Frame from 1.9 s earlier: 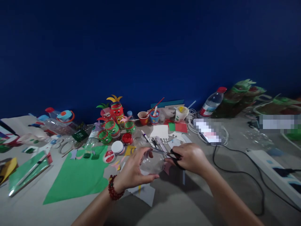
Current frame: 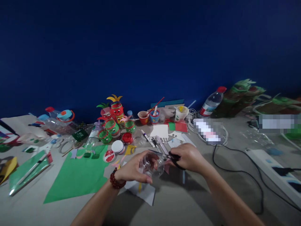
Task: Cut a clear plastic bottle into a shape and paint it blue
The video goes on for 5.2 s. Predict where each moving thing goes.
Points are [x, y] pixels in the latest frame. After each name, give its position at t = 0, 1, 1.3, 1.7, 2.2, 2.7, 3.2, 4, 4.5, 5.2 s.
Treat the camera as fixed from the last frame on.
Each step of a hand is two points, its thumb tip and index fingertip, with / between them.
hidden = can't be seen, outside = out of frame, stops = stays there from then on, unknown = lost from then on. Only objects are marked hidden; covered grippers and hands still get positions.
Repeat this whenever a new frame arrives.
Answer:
clear cut plastic bottle piece: [153, 165] [153, 157] [153, 156] [153, 156] [151, 155] [150, 155] [150, 155] [144, 149] [142, 147] [139, 144]
black-handled scissors: [169, 156] [169, 152] [170, 153] [171, 154] [174, 153] [172, 151] [172, 150] [171, 152] [169, 152] [168, 153]
left hand: [154, 186]/[158, 161] [155, 168]/[150, 146] [154, 169]/[152, 149] [152, 170]/[153, 150] [150, 168]/[150, 148] [154, 166]/[145, 144] [145, 160]/[152, 145] [143, 158]/[147, 143] [146, 157]/[143, 140] [143, 151]/[138, 136]
right hand: [166, 159]/[177, 160] [167, 156]/[177, 156] [167, 158]/[178, 159] [168, 157]/[178, 158] [168, 156]/[177, 156] [167, 154]/[174, 156] [165, 152]/[172, 154] [165, 153]/[171, 154] [164, 154]/[170, 156] [163, 155]/[169, 157]

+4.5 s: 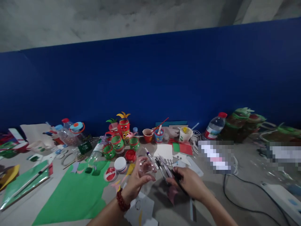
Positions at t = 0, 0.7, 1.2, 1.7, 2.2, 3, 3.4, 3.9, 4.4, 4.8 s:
clear cut plastic bottle piece: [146, 166] [144, 163] [147, 169] [149, 172] [150, 174] [152, 174] [152, 175] [154, 177] stops
black-handled scissors: [174, 176] [173, 176] [173, 175] [169, 175] [167, 173] [168, 174] [168, 174] [170, 174] stops
left hand: [150, 177]/[147, 159] [147, 171]/[143, 154] [154, 177]/[144, 158] [152, 178]/[145, 158] [154, 179]/[148, 161] [155, 182]/[148, 162] [155, 184]/[147, 162] [156, 186]/[151, 163] [155, 188]/[152, 163] [155, 189]/[153, 164]

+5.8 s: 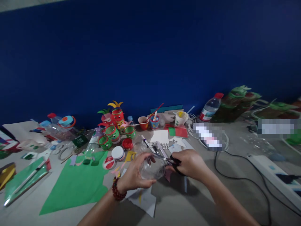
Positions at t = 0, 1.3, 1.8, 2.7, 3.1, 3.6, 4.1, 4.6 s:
clear cut plastic bottle piece: [152, 168] [153, 170] [153, 175] [154, 160] [155, 162] [153, 162] [153, 163] [154, 168]
left hand: [155, 181]/[153, 156] [147, 185]/[156, 162] [153, 192]/[158, 168] [154, 175]/[149, 148] [156, 179]/[151, 150] [154, 180]/[151, 151] [152, 180]/[151, 152] [153, 187]/[153, 155]
right hand: [168, 166]/[176, 163] [168, 166]/[177, 164] [167, 170]/[177, 168] [169, 159]/[177, 159] [169, 163]/[176, 162] [169, 162]/[176, 162] [168, 163]/[176, 161] [167, 166]/[176, 164]

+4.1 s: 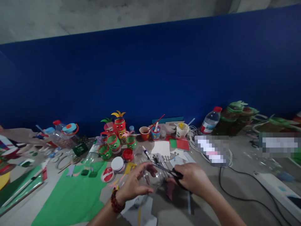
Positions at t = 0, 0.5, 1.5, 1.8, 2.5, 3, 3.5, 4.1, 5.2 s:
clear cut plastic bottle piece: [154, 176] [155, 182] [152, 176] [153, 175] [144, 171] [145, 172] [142, 165] [142, 167] [149, 173]
left hand: [153, 195]/[152, 164] [153, 203]/[154, 168] [144, 181]/[152, 164] [150, 187]/[152, 163] [136, 172]/[149, 165] [136, 172]/[148, 164] [150, 175]/[141, 157] [145, 170]/[140, 157] [152, 176]/[142, 159]
right hand: [170, 177]/[178, 175] [168, 181]/[178, 179] [167, 174]/[177, 177] [167, 178]/[176, 180] [164, 175]/[175, 178] [164, 177]/[174, 178] stops

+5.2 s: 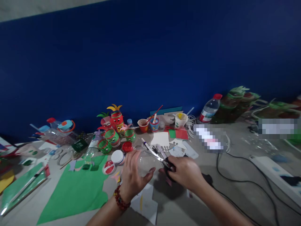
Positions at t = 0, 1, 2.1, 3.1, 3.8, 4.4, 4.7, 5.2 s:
clear cut plastic bottle piece: [148, 164] [139, 160] [139, 158] [144, 165] [147, 167] stops
black-handled scissors: [165, 162] [173, 162] [169, 161] [168, 162] [165, 163] stops
left hand: [151, 167]/[141, 151] [146, 170]/[138, 150] [145, 163]/[141, 155] [154, 172]/[142, 154] [157, 176]/[143, 154] stops
right hand: [169, 168]/[172, 167] [165, 163]/[171, 165] [163, 164]/[168, 166] [162, 165]/[168, 167] [166, 167]/[171, 168] [162, 168]/[171, 168] stops

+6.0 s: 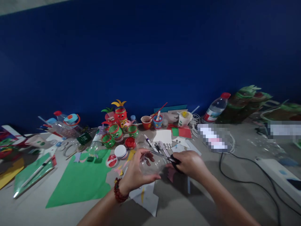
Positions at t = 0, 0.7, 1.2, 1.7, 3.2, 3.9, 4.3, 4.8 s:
clear cut plastic bottle piece: [153, 164] [154, 167] [154, 168] [153, 168] [157, 173] [154, 173] [155, 163] [158, 166]
left hand: [161, 178]/[151, 153] [162, 185]/[152, 156] [163, 190]/[153, 159] [155, 189]/[153, 158] [156, 191]/[161, 168] [147, 185]/[161, 167] [156, 179]/[154, 152] [155, 182]/[157, 155]
right hand: [168, 161]/[177, 162] [168, 163]/[177, 163] [169, 164]/[177, 165] [170, 162]/[178, 163] [168, 169]/[178, 167] [170, 164]/[178, 165] [170, 160]/[178, 160] [169, 167]/[179, 165]

